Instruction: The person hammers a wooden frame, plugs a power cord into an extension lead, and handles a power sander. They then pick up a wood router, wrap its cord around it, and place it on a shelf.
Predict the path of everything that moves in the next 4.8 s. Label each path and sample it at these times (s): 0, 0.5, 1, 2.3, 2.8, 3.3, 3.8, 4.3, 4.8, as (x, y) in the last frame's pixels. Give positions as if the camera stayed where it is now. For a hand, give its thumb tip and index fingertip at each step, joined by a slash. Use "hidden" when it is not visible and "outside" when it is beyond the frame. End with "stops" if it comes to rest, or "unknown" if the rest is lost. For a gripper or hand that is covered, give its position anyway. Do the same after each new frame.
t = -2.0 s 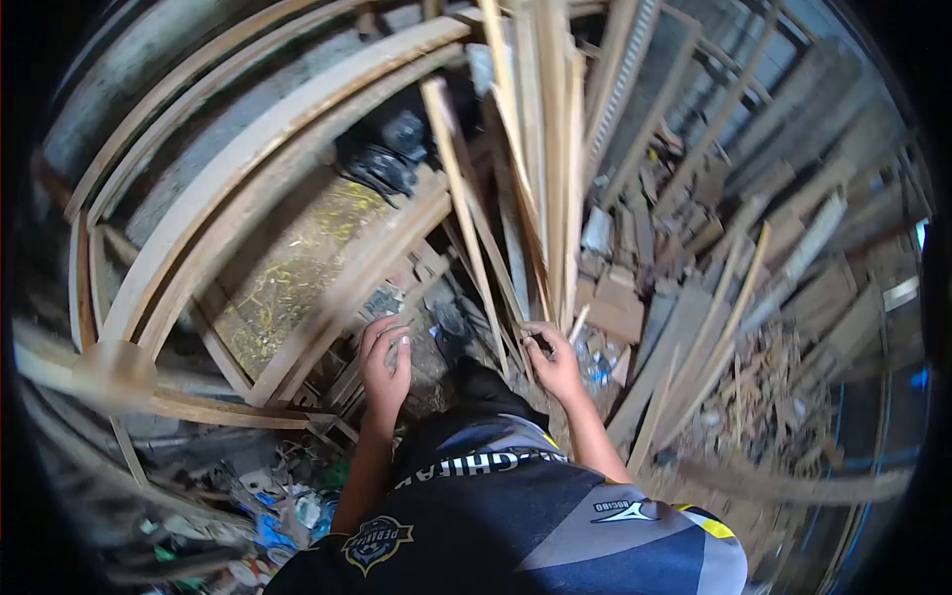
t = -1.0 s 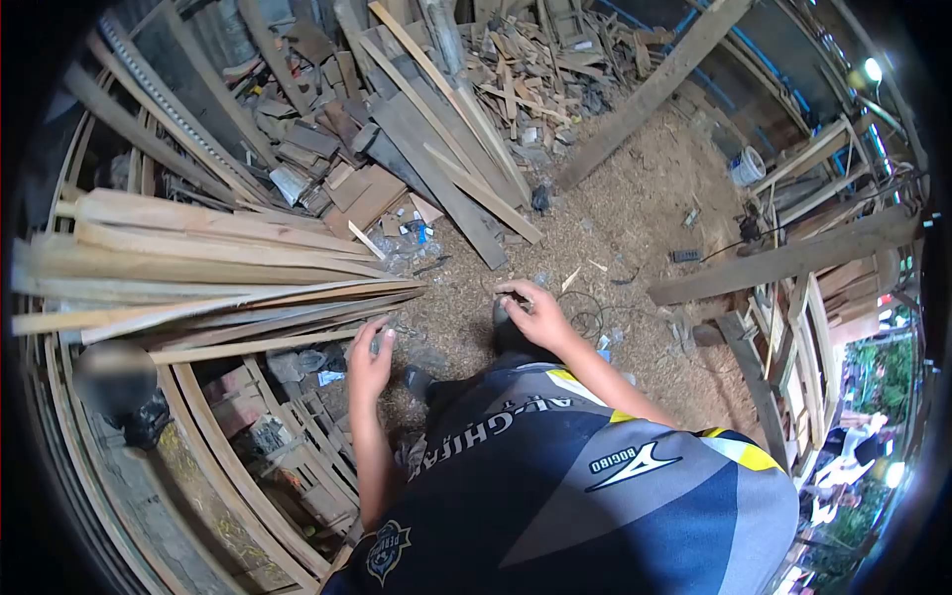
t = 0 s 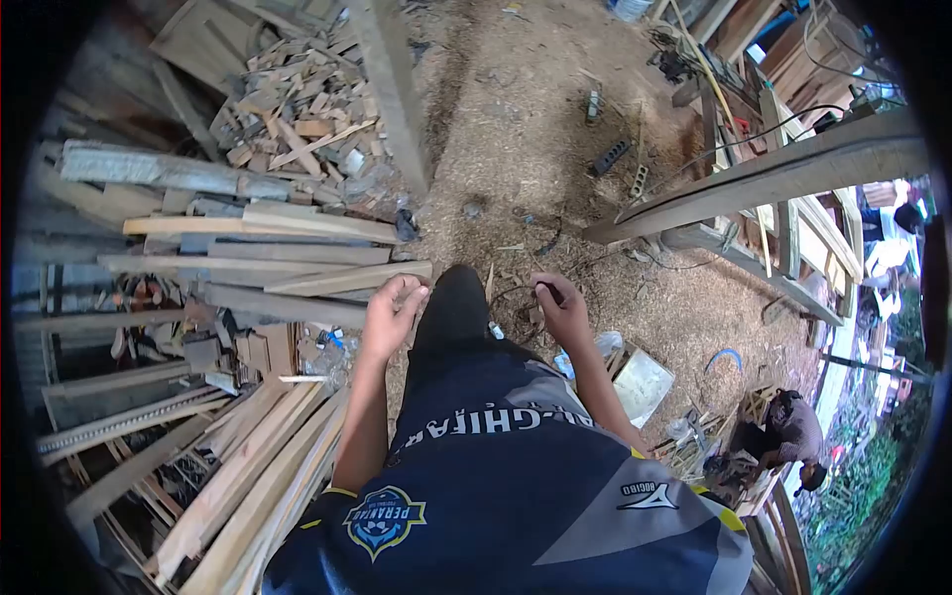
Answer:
left hand: (419, 290)/(420, 287) (491, 100)/(485, 100) outside outside outside outside outside (718, 47)/(718, 47) (720, 91)/(723, 88)
right hand: (539, 287)/(533, 278) (575, 81)/(571, 80) (636, 11)/(633, 12) outside outside (745, 1)/(748, 3) (748, 19)/(753, 23) (725, 55)/(730, 59) (716, 81)/(719, 86)

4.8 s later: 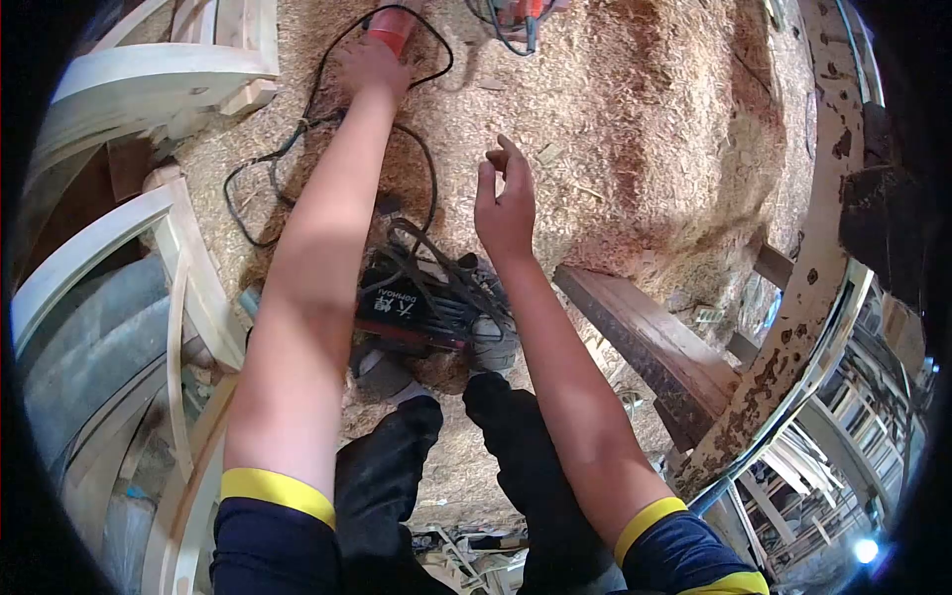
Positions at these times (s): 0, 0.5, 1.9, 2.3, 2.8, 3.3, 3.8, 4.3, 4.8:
orange wood router with black cord: (390, 28) (302, 187) outside outside outside outside hidden hidden hidden
left hand: (404, 61)/(368, 44) (302, 249)/(293, 221) outside outside outside unknown
right hand: (488, 166)/(505, 139) (541, 305)/(580, 253) outside outside outside outside unknown

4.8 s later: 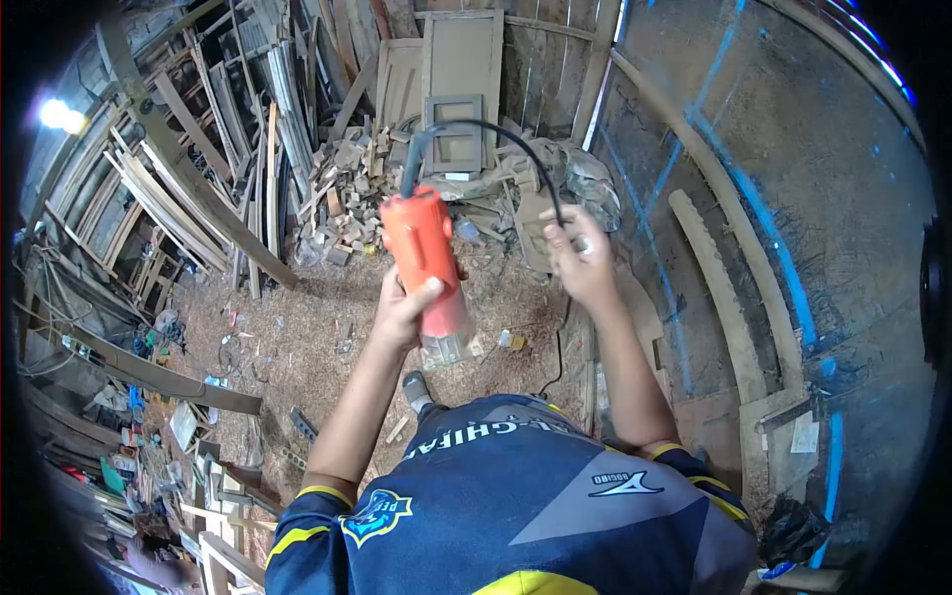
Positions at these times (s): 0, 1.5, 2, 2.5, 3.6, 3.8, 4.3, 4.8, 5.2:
orange wood router with black cord: (425, 272) (399, 253) (444, 251) (481, 288) (432, 283) (429, 298) (412, 298) (416, 290) (425, 301)
left hand: (445, 285)/(446, 256) (359, 233)/(386, 223) (372, 235)/(387, 219) (420, 270)/(446, 271) (364, 273)/(386, 266) (361, 279)/(385, 268) (347, 287)/(364, 278) (364, 274)/(368, 275) (365, 274)/(379, 264)
right hand: (546, 229)/(543, 221) (463, 334)/(471, 302) (498, 287)/(512, 262) (528, 298)/(545, 274) (518, 308)/(528, 315) (523, 298)/(530, 306) (499, 325)/(503, 325) (470, 342)/(471, 334) (477, 304)/(481, 290)

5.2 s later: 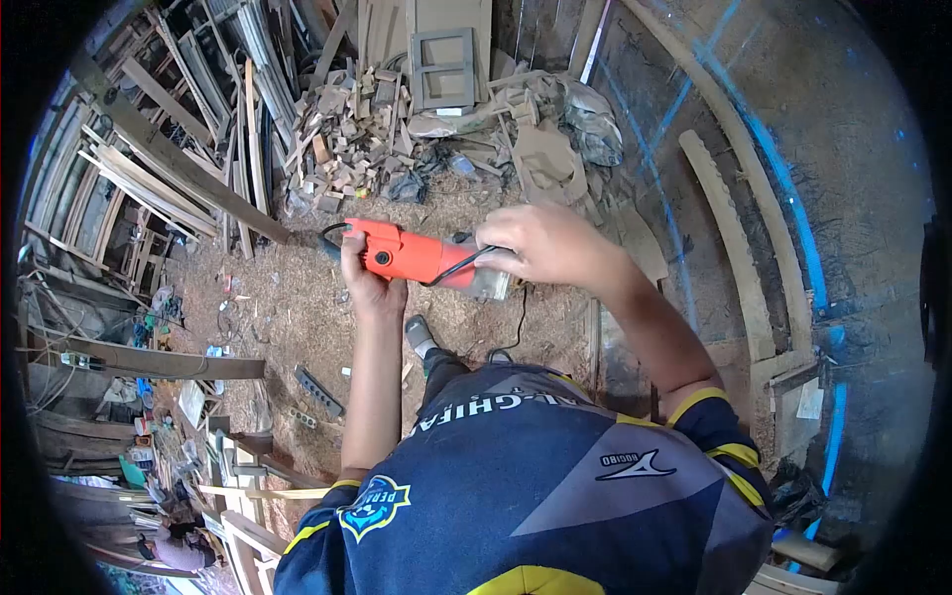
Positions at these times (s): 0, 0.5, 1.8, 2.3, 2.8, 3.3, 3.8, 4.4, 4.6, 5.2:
orange wood router with black cord: (425, 259) (419, 268) (439, 273) (408, 216) (419, 201) (445, 274) (433, 230) (457, 240) (472, 261) (456, 253)
left hand: (355, 236)/(370, 222) (317, 257)/(346, 216) (342, 263)/(365, 209) (294, 223)/(314, 178) (334, 199)/(341, 176) (339, 271)/(369, 210) (316, 229)/(343, 180) (427, 224)/(403, 203) (429, 250)/(420, 217) (346, 246)/(376, 195)
right hand: (488, 265)/(491, 248) (456, 218)/(459, 213) (503, 235)/(507, 213) (462, 284)/(457, 268) (483, 293)/(477, 273) (531, 191)/(530, 175) (463, 270)/(456, 248) (504, 288)/(492, 277) (515, 257)/(523, 238) (511, 247)/(492, 238)

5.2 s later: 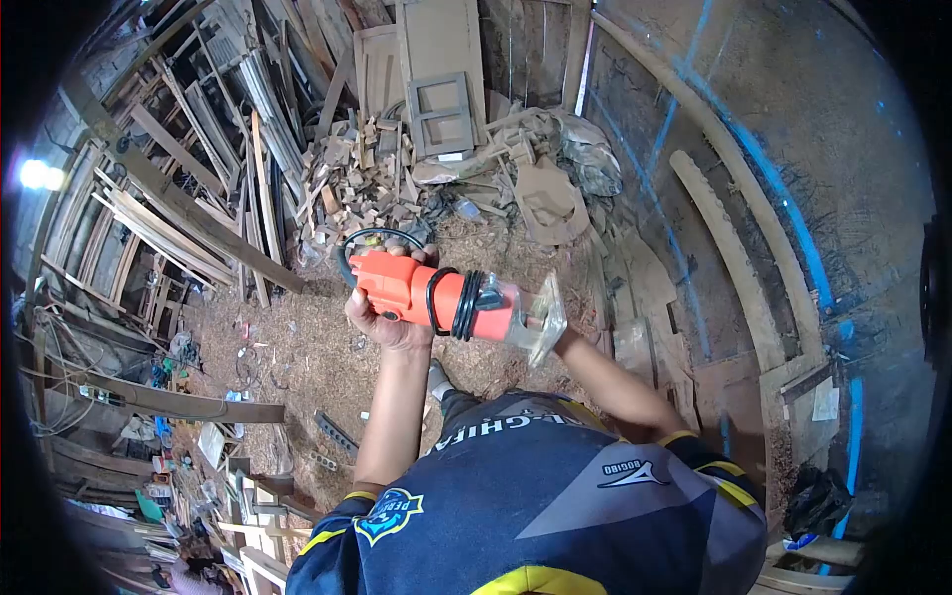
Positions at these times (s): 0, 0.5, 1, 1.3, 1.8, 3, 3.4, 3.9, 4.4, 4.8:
orange wood router with black cord: (446, 299) (436, 274) (437, 287) (441, 288) (461, 311) (504, 308) (498, 329) (503, 326) (504, 331) (487, 321)
left hand: (347, 297)/(372, 251) (361, 293)/(352, 237) (406, 315)/(368, 257) (412, 313)/(376, 257) (432, 325)/(428, 270) (466, 306)/(498, 292) (465, 321)/(500, 318) (474, 313)/(506, 310) (470, 301)/(505, 296) (459, 308)/(470, 290)
right hand: (505, 288)/(487, 281) (466, 357)/(459, 321) (469, 382)/(457, 329) (480, 377)/(472, 332) (482, 365)/(481, 315) (544, 286)/(523, 289) (530, 293)/(524, 298) (515, 292)/(524, 267) (507, 231)/(506, 219) (519, 241)/(528, 237)

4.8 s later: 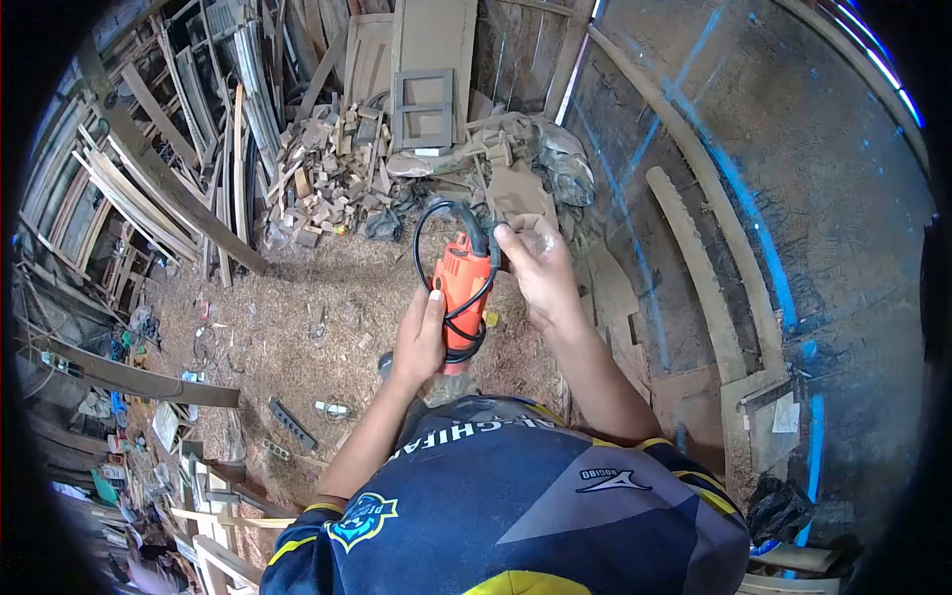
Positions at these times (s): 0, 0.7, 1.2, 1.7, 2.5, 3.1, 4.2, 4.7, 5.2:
orange wood router with black cord: (460, 308) (456, 336) (462, 327) (454, 338) (449, 342) (449, 344) (467, 350) (468, 346) (474, 336)
left hand: (433, 292)/(444, 276) (426, 295)/(460, 292) (428, 290)/(460, 291) (413, 285)/(461, 286) (418, 297)/(457, 303) (428, 296)/(461, 309) (448, 290)/(467, 294) (452, 288)/(475, 298) (459, 278)/(491, 292)
right hand: (500, 230)/(509, 228) (484, 245)/(494, 209) (507, 232)/(513, 227) (432, 245)/(448, 233) (514, 236)/(523, 226) (457, 272)/(457, 246) (477, 286)/(460, 274) (495, 289)/(475, 273) (502, 269)/(490, 260)

